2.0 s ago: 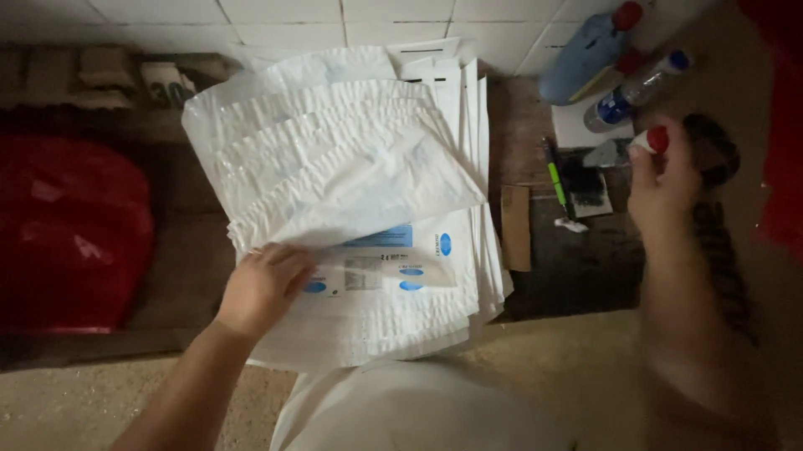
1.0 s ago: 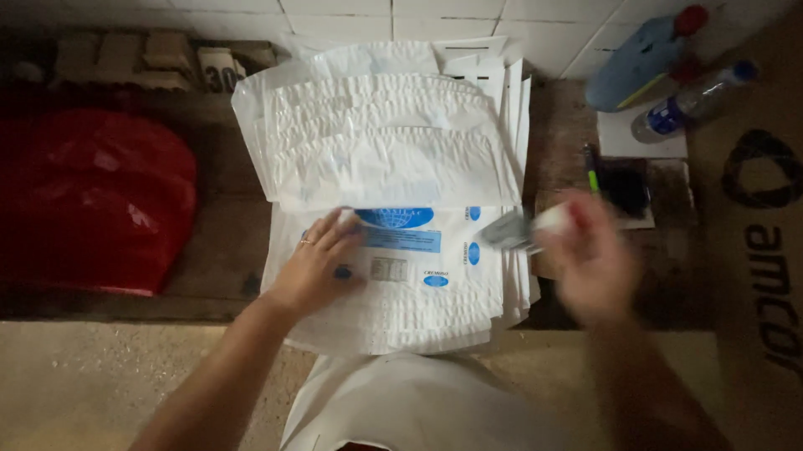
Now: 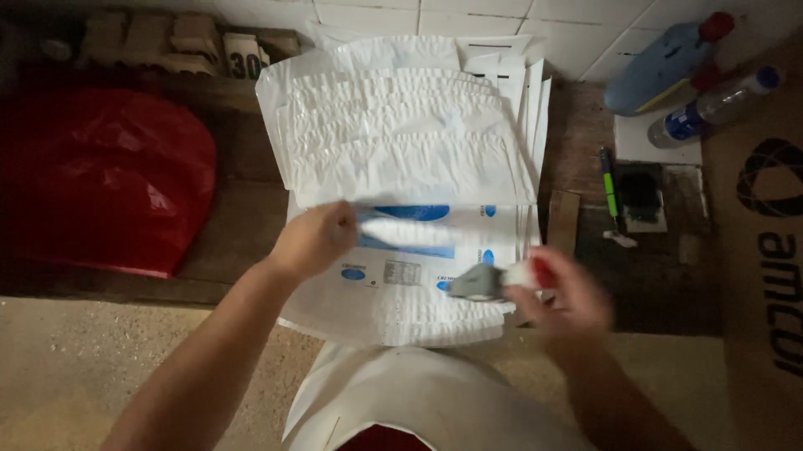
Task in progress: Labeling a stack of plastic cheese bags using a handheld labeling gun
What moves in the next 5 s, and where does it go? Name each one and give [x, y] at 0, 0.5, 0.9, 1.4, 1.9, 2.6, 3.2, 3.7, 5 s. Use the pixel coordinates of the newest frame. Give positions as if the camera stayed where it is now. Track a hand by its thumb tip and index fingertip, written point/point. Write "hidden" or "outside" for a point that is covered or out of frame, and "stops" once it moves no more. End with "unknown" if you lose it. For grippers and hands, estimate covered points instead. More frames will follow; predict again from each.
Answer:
grey date stamp with red and white handle: [499, 279] [466, 232] [682, 170] [663, 169] [667, 159] [441, 260] [559, 263] [531, 292] [666, 171]
white plastic bag with blue logo: [404, 225] [407, 188] [407, 188] hidden hidden hidden hidden hidden hidden
white plastic bag with blue logo: [401, 282] [401, 282] [402, 252] [419, 204] [411, 159] [410, 160] [410, 160] [410, 160] hidden
white plastic bag with blue logo: hidden hidden hidden [410, 261] [410, 261] [410, 261] [410, 261] [407, 238] hidden
white plastic bag with blue logo: hidden hidden hidden hidden hidden hidden hidden [395, 300] [410, 215]
left hand: [346, 226]/[351, 224] [363, 295]/[383, 270] [357, 278]/[364, 273] [353, 206]/[348, 210] [377, 233]/[384, 175] [348, 290]/[353, 272] [358, 276]/[363, 270] [360, 223]/[357, 231] [361, 219]/[358, 223]
right hand: [512, 290]/[537, 255] [473, 235]/[487, 203] [703, 175]/[729, 144] [677, 169]/[698, 140] [679, 157]/[700, 131] [438, 268]/[445, 242] [585, 272]/[614, 237] [545, 299]/[566, 266] [682, 172]/[704, 144]

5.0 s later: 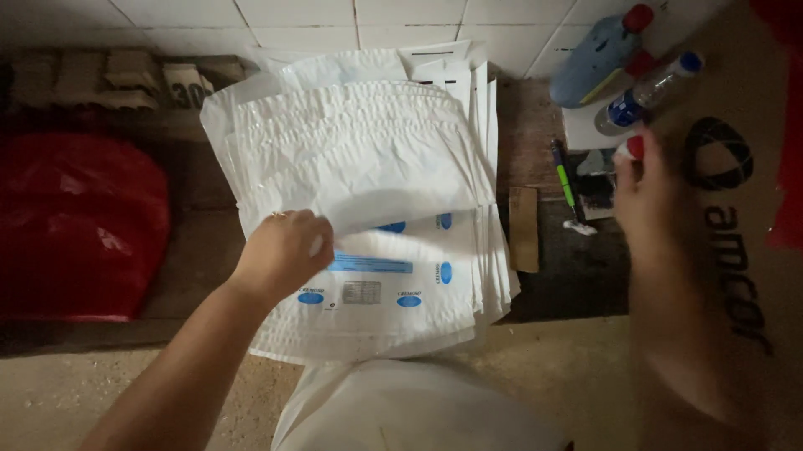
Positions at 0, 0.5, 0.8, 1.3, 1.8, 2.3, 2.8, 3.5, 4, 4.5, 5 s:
grey date stamp with red and white handle: [610, 158] [612, 149] [433, 268] [424, 246] [402, 286] [481, 218] [617, 155] [635, 158] [594, 223] [410, 259] [464, 269]
white plastic bag with blue logo: [370, 228] [363, 178] [360, 170] [360, 170] hidden hidden hidden hidden hidden hidden hidden
white plastic bag with blue logo: [364, 291] [364, 291] [364, 291] [360, 269] [357, 189] [360, 175] [360, 175] hidden hidden hidden hidden
white plastic bag with blue logo: hidden hidden hidden hidden [361, 278] [361, 278] [363, 264] [369, 246] [366, 198] [363, 168] hidden
white plastic bag with blue logo: hidden hidden hidden hidden hidden hidden hidden [363, 293] [363, 293] [363, 293] [365, 235]
left hand: [321, 239]/[319, 243] [362, 241]/[338, 168] [338, 275]/[349, 240] [336, 301]/[341, 287] [279, 191]/[262, 179] [319, 327]/[329, 301] [315, 279]/[312, 280] [340, 283]/[331, 218] [312, 221]/[310, 200] [329, 310]/[342, 278] [319, 234]/[320, 235]
right hand: [624, 158]/[641, 129] [622, 147]/[636, 118] [445, 280]/[451, 248] [431, 255]/[443, 219] [401, 301]/[406, 271] [505, 215]/[519, 182] [629, 156]/[647, 125] [659, 164]/[686, 140] [624, 229]/[646, 196] [406, 266]/[412, 238] [477, 276]/[489, 234]

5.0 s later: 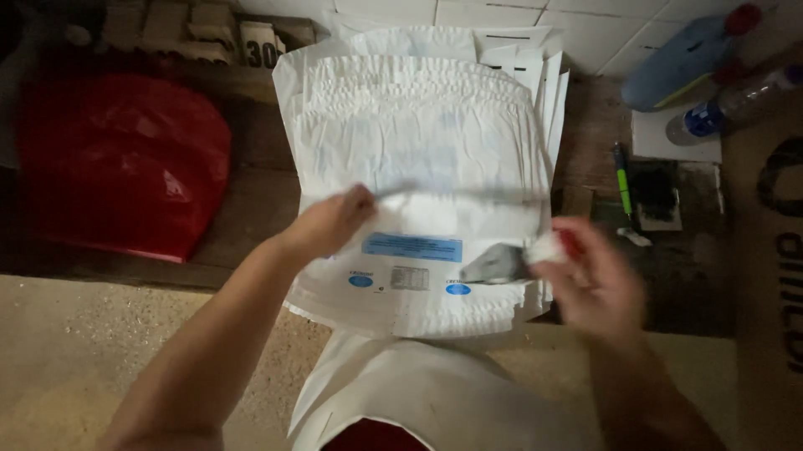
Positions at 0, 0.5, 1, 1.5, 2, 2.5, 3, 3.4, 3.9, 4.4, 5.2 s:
grey date stamp with red and white handle: [517, 258] [471, 236] [697, 162] [683, 164] [691, 181] [457, 263] [549, 197] [700, 161] [679, 166] [644, 245] [509, 234]
white plastic bag with blue logo: [420, 210] [417, 166] [417, 166] [417, 166] [417, 166] hidden hidden hidden hidden hidden hidden
white plastic bag with blue logo: [408, 273] [408, 273] [408, 273] [408, 273] [410, 256] [428, 163] [409, 165] [409, 165] [409, 165] [409, 165] hidden
white plastic bag with blue logo: hidden hidden hidden hidden hidden [405, 259] [405, 259] [405, 259] [406, 251] [412, 236] [409, 172]
left hand: [368, 206]/[368, 208] [365, 298]/[383, 269] [363, 278]/[363, 280] [364, 306]/[386, 277] [374, 297]/[358, 281] [356, 151]/[351, 129] [364, 317]/[376, 284] [348, 295]/[369, 279] [335, 275]/[351, 270] [357, 246]/[332, 259] [353, 314]/[369, 289]
right hand: [530, 266]/[550, 226] [471, 235]/[486, 202] [720, 163]/[750, 134] [694, 165]/[716, 136] [725, 185]/[753, 158] [449, 273]/[462, 242] [575, 196]/[596, 167] [718, 163]/[745, 131] [696, 166]/[723, 140] [675, 248]/[697, 221] [524, 236]/[540, 207]

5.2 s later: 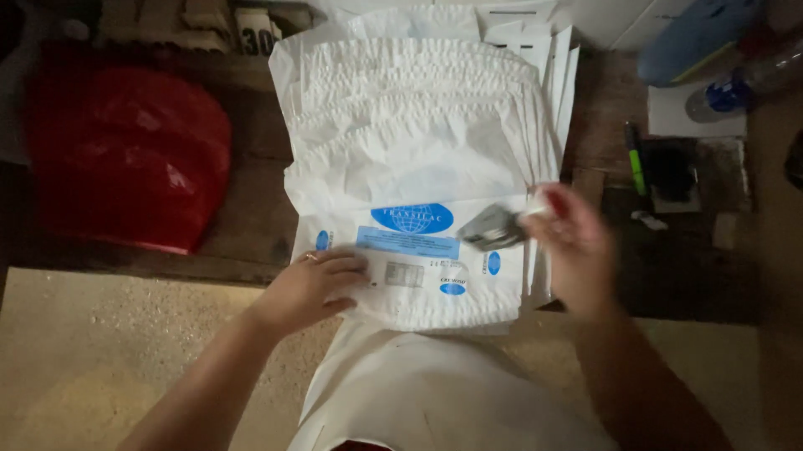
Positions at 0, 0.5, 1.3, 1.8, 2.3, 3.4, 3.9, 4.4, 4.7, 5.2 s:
grey date stamp with red and white handle: [508, 222] [516, 275] [534, 205] [706, 146] [695, 141] [446, 226] [495, 253] [446, 233] [539, 225] [658, 249]
white plastic bag with blue logo: [406, 257] [413, 204] [400, 159] [400, 159] hidden hidden hidden hidden hidden hidden
white plastic bag with blue logo: hidden [402, 266] [402, 266] [403, 256] [421, 185] [412, 120] [412, 120] hidden hidden hidden
white plastic bag with blue logo: hidden hidden hidden hidden [412, 242] [412, 242] [409, 212] [405, 157] [405, 157] hidden
white plastic bag with blue logo: hidden hidden hidden hidden hidden hidden [401, 261] [401, 261] [407, 247] [422, 142]
left hand: [352, 305]/[368, 280] [349, 179]/[351, 177] [365, 325]/[387, 282] [364, 289]/[360, 282] [363, 173]/[363, 176] [370, 271]/[382, 243] [377, 207]/[378, 213] [389, 279]/[400, 250] [377, 273]/[380, 261] [334, 114]/[343, 97]
right hand: [524, 224]/[541, 193] [534, 290]/[552, 242] [558, 205]/[576, 174] [724, 148]/[754, 112] [708, 143]/[734, 112] [443, 235]/[450, 207] [510, 259]/[531, 219] [447, 238]/[452, 209] [555, 220]/[571, 193] [700, 262]/[725, 243]

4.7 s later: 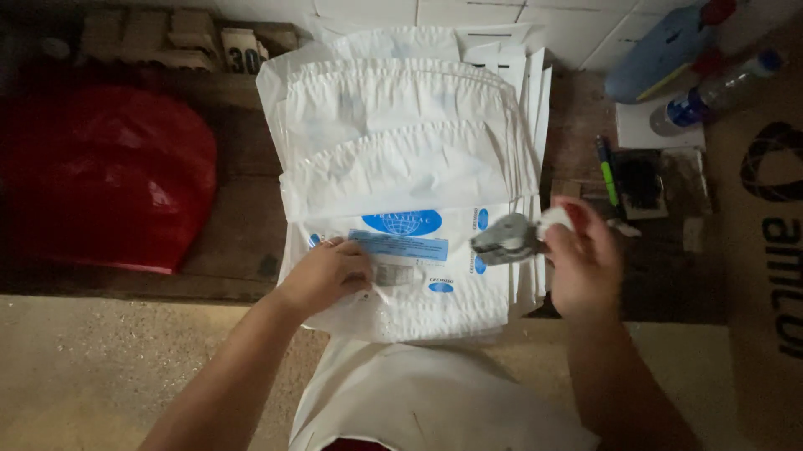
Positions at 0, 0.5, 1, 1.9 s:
grey date stamp with red and white handle: [527, 233] [637, 253] [639, 283] [468, 244]
white plastic bag with blue logo: [399, 257] [411, 154] [399, 161] [399, 161]
left hand: [369, 284]/[372, 272] [325, 128]/[334, 112] [396, 329]/[424, 279] [399, 314]/[421, 279]
right hand: [541, 228]/[556, 202] [677, 265]/[698, 246] [671, 280]/[671, 273] [521, 222]/[535, 208]

